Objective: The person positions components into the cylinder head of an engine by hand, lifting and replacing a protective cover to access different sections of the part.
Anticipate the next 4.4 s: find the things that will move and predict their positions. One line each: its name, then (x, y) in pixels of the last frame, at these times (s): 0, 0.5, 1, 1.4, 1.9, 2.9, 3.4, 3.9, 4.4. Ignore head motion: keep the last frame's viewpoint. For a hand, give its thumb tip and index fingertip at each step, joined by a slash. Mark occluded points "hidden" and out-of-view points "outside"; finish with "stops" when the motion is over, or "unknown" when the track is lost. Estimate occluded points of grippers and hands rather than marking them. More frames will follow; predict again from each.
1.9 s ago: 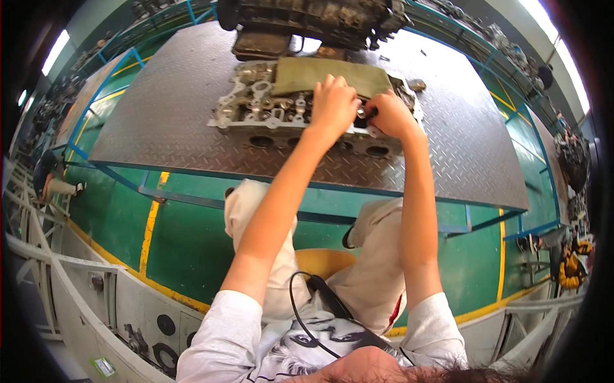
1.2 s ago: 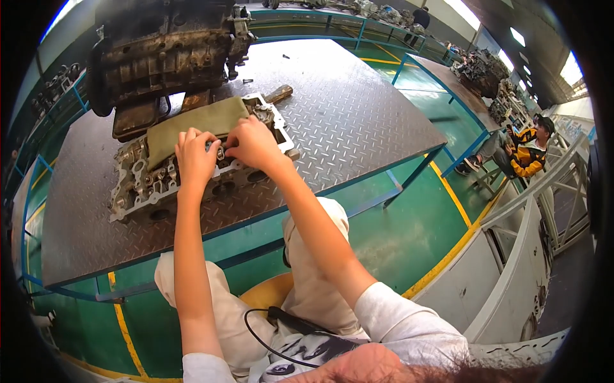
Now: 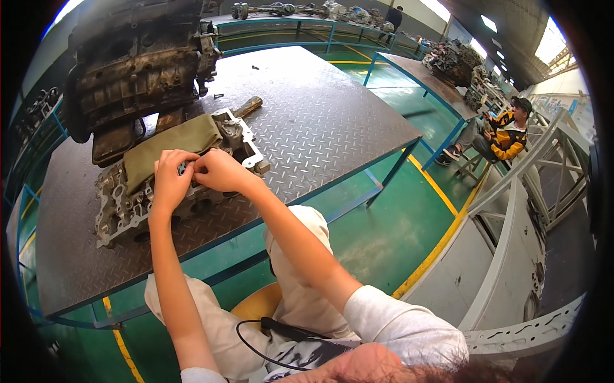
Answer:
left hand: (189, 162)/(190, 156) (194, 176)/(193, 158) (194, 175)/(192, 155) (192, 174)/(191, 158) (192, 175)/(185, 156) (214, 148)/(210, 148) (197, 144)/(194, 142) (205, 145)/(200, 147) (191, 154)/(188, 150)
right hand: (197, 177)/(201, 178) (199, 170)/(198, 165) (199, 161)/(201, 159) (208, 169)/(206, 165) (214, 167)/(209, 161) (228, 153)/(221, 146) (223, 148)/(226, 141) (214, 139)/(222, 137) (213, 137)/(226, 134)

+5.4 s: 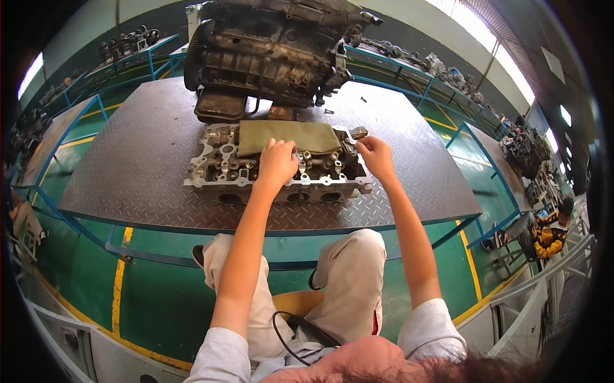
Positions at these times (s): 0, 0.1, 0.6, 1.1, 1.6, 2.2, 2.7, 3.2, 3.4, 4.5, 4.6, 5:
left hand: (293, 156)/(293, 150) (297, 157)/(293, 151) (296, 156)/(291, 148) (296, 159)/(295, 150) (226, 149)/(224, 146) (245, 167)/(237, 163) (249, 169)/(243, 162) (243, 165)/(240, 164) (247, 167)/(243, 162) (243, 155)/(250, 143) (242, 155)/(248, 144) (247, 152)/(248, 146)
right hand: (359, 142)/(361, 144) (358, 153)/(362, 156) (358, 155)/(362, 155) (343, 161)/(342, 158) (278, 162)/(282, 159) (276, 161)/(275, 163) (269, 168)/(276, 160) (263, 167)/(273, 159) (268, 166)/(277, 157) (272, 155)/(268, 151) (271, 154)/(267, 152) (272, 157)/(270, 155)

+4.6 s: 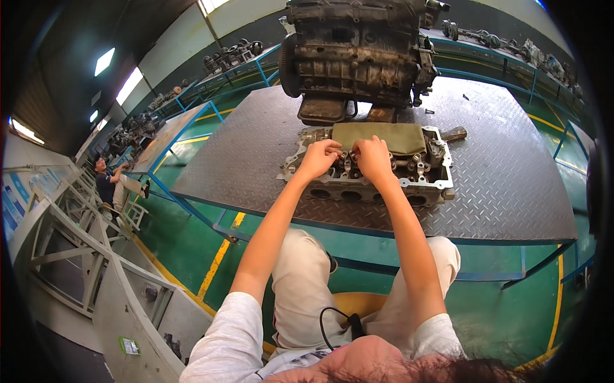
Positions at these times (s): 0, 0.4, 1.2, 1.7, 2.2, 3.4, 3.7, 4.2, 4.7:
left hand: (334, 154)/(339, 144) (338, 152)/(340, 146) (313, 142)/(320, 134) (301, 149)/(304, 147) (315, 155)/(311, 153) (322, 160)/(308, 152) (325, 157)/(317, 149) (342, 157)/(357, 151) (342, 156)/(352, 147)
right hand: (361, 154)/(357, 152) (362, 157)/(359, 155) (368, 148)/(363, 146) (404, 133)/(403, 129) (428, 134)/(427, 131) (424, 148)/(424, 144) (423, 147)/(423, 141) (378, 162)/(378, 154) (374, 162)/(378, 158)

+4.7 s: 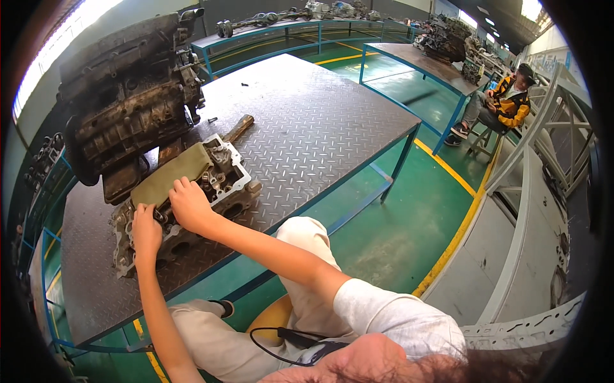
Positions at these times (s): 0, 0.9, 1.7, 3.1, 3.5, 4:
left hand: (149, 221)/(152, 206) (156, 219)/(150, 211) (156, 217)/(151, 212) (158, 219)/(154, 211) (172, 214)/(167, 199) (175, 212)/(170, 191)

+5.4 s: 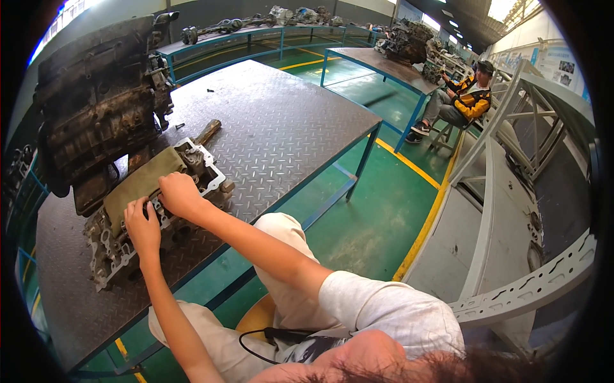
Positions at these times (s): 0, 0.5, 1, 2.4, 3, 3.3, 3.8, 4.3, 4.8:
left hand: (147, 206)/(144, 199) (149, 205)/(145, 198) (150, 209)/(142, 209) (116, 219)/(115, 207) (120, 224)/(119, 218) (124, 223)/(123, 217) (123, 225)/(121, 214) (125, 229)/(123, 212) (132, 221)/(129, 208)
right hand: (163, 196)/(166, 191) (154, 199)/(155, 196) (165, 197)/(167, 193) (175, 169)/(170, 164) (187, 152)/(181, 148) (187, 165)/(185, 161) (186, 174)/(182, 170) (180, 174)/(185, 168) (180, 182)/(187, 172)

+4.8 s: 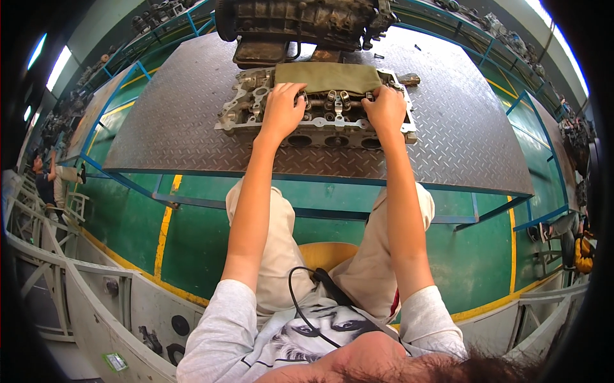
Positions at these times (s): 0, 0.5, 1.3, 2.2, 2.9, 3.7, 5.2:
small metal rocker arm: (367, 98) (365, 97) (362, 102) (361, 100) (361, 100) (361, 101) (350, 103)
left hand: (301, 98)/(304, 87) (338, 101)/(340, 90) (353, 106)/(353, 97) (355, 107)/(355, 97) (362, 105)/(359, 98) (359, 107)/(357, 100) (346, 109)/(347, 98)
right hand: (365, 101)/(376, 99) (367, 105)/(371, 98) (365, 110)/(367, 101) (369, 109)/(366, 97) (370, 103)/(369, 92) (368, 104)/(367, 95) (357, 109)/(357, 100)

